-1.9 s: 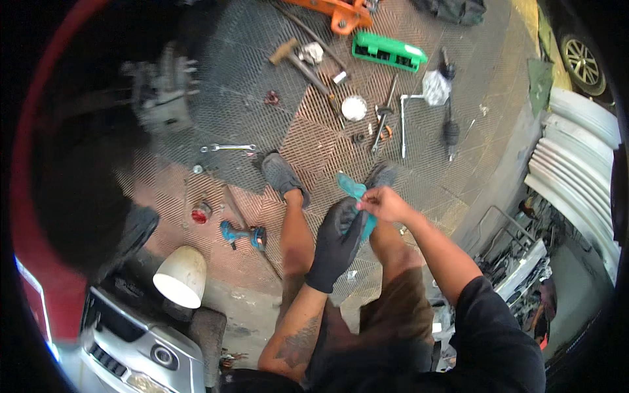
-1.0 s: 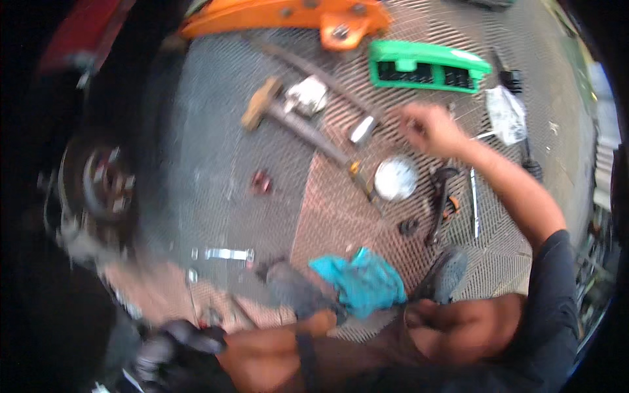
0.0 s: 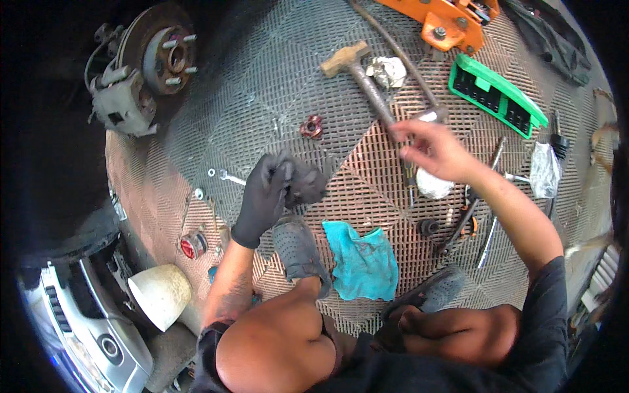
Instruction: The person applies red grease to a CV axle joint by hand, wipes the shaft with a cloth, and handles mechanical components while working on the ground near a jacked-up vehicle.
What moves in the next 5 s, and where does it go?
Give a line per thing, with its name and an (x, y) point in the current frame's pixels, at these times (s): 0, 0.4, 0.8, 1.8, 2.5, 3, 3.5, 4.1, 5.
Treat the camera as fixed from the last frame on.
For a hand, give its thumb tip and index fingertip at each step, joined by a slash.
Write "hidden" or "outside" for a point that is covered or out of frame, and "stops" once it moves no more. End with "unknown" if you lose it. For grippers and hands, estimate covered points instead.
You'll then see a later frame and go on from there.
left hand: (288, 168)/(289, 166) (302, 133)/(320, 126) (307, 140)/(323, 140) (502, 215)/(492, 209) (503, 238)/(498, 233) (492, 252)/(490, 248) (491, 245)/(486, 240) (516, 218)/(509, 219) (512, 227)/(509, 229)
right hand: (402, 156)/(392, 127) (399, 160)/(371, 144) (418, 180)/(401, 155) (507, 232)/(510, 225) (536, 216)/(530, 199) (543, 215)/(543, 190) (544, 215)/(546, 189) (555, 183)/(544, 157) (499, 166)/(499, 151)

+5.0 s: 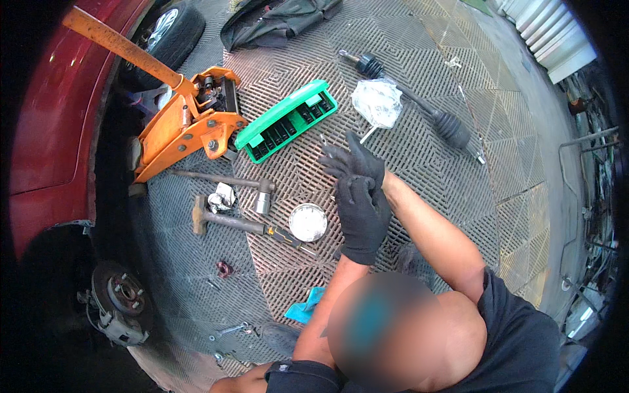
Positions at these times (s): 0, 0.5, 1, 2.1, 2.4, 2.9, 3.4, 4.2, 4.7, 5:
CV axle with black boots: (413, 99) (413, 99) (413, 99) (413, 99) (408, 91) (408, 107) (287, 144) (228, 188) (201, 217) (165, 240)
long steel breaker bar: (326, 145) (326, 145) (326, 145) (326, 145) (326, 145) (326, 145) (326, 145) (326, 145) (326, 145) (339, 206)
left hand: (377, 187)/(374, 192) (362, 201)/(361, 192) (355, 202)/(357, 203) (427, 230)/(431, 213) (384, 221)/(379, 210) (335, 203)/(326, 190) (290, 96)/(300, 59) (220, 145)/(224, 122) (190, 164)/(199, 184) (140, 159)/(159, 176)
right hand: (323, 166)/(325, 150) (343, 205)/(338, 208) (344, 226)/(341, 229) (374, 163)/(371, 150) (401, 94)/(414, 88) (404, 120)/(404, 127) (277, 152)/(271, 145) (328, 230)/(327, 213) (351, 255)/(342, 241) (358, 250)/(350, 230)

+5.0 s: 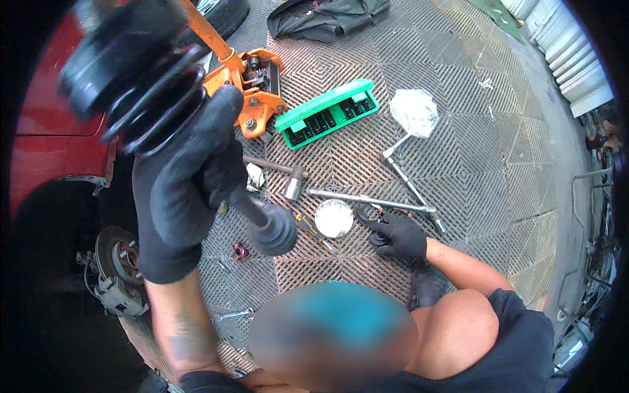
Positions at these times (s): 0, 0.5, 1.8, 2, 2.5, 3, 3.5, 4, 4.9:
teal cloth: (318, 304) (318, 304) (358, 316) (342, 299) (348, 284) stops
CV axle with black boots: (231, 192) (208, 300) (259, 321) (259, 318) (263, 324) (258, 324) (258, 325) (258, 324) (284, 326)
red greased tripod joint: (241, 252) (241, 252) (241, 252) (241, 252) (241, 252) (240, 252) (242, 254) (235, 255) (240, 239)
left hand: (213, 103)/(229, 126) (212, 270)/(210, 268) (256, 305)/(263, 304) (265, 306)/(269, 304) (267, 319)/(267, 311) (260, 321)/(261, 312) (261, 320)/(260, 309) (261, 320)/(261, 309) (281, 327)/(276, 320)
right hand: (379, 248)/(374, 228) (393, 236)/(389, 220) (357, 304)/(341, 303) (336, 281)/(320, 281) (261, 259)/(244, 252) (253, 277)/(255, 263) (238, 269)/(250, 258) (223, 247)/(236, 253) (262, 286)/(255, 277)

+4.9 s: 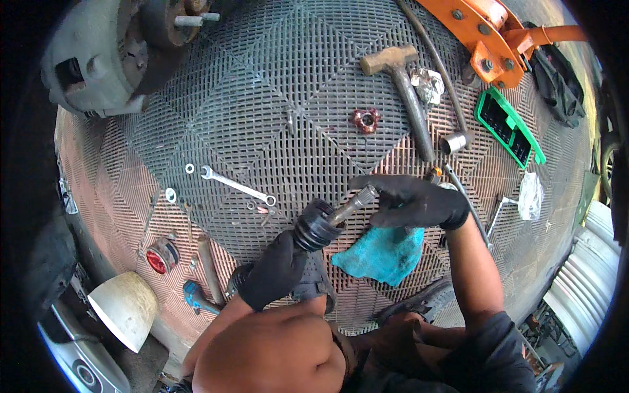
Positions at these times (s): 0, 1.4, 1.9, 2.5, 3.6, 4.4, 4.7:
left hand: (303, 253)/(298, 237) (318, 261)/(320, 242) (308, 252)/(308, 239) (309, 254)/(303, 239) (307, 254)/(305, 239) (317, 256)/(317, 241) (317, 255)/(316, 238)
right hand: (374, 214)/(359, 188) (369, 201)/(349, 200) (378, 158)/(339, 190) (342, 186)/(328, 202) (339, 183)/(322, 187) (366, 205)/(357, 196) (368, 196)/(362, 191)

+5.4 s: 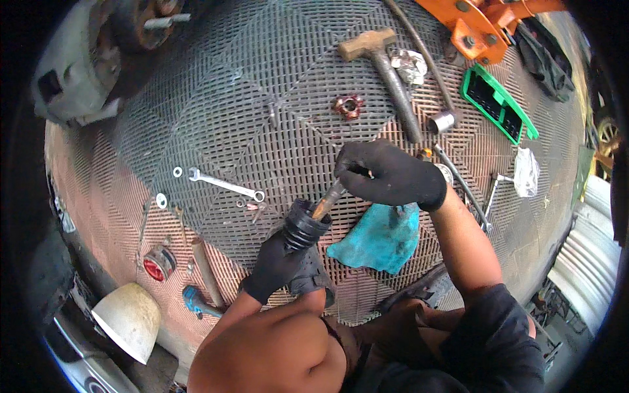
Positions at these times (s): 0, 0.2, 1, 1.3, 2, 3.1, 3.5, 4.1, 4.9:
CV axle with black boots: (291, 245) (292, 245) (251, 228) (267, 239) (322, 258) (337, 187) (294, 171) (275, 151) (311, 158)
left hand: (307, 247)/(307, 232) (307, 245)/(306, 231) (263, 225)/(261, 220) (284, 239)/(285, 228) (341, 269)/(339, 251) (417, 256)/(441, 176) (406, 252)/(381, 105) (381, 228)/(343, 91) (372, 220)/(343, 117)
right hand: (347, 183)/(349, 178) (345, 188)/(350, 179) (324, 210)/(334, 202) (305, 211)/(305, 196) (449, 278)/(427, 238) (457, 245)/(453, 205) (509, 217)/(499, 166) (513, 174)/(479, 141) (459, 228)/(452, 165)

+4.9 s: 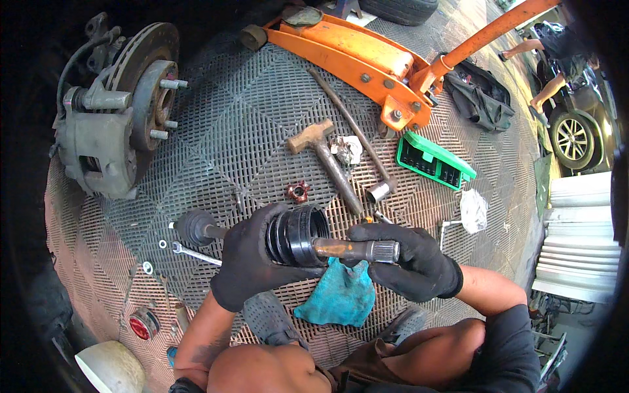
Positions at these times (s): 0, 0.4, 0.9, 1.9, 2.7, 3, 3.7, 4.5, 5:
CV axle with black boots: (263, 237) (262, 237) (261, 237) (260, 268) (251, 280) (255, 281) (258, 278) (260, 251) (262, 233)
red greased tripod joint: (297, 192) (297, 192) (297, 192) (297, 192) (297, 192) (297, 192) (292, 192) (362, 173) (417, 207)
left hand: (314, 276)/(285, 206) (316, 275)/(285, 204) (317, 274)/(284, 206) (293, 291)/(271, 243) (274, 287)/(263, 275) (278, 288)/(269, 274) (281, 289)/(272, 269) (287, 263)/(270, 248) (290, 240)/(274, 228)
right hand: (371, 271)/(353, 230) (373, 268)/(350, 228) (372, 270)/(352, 228) (358, 318)/(340, 283) (375, 284)/(348, 268) (319, 230)/(311, 222) (295, 201)/(294, 199) (435, 168)/(401, 177) (502, 245)/(458, 226)

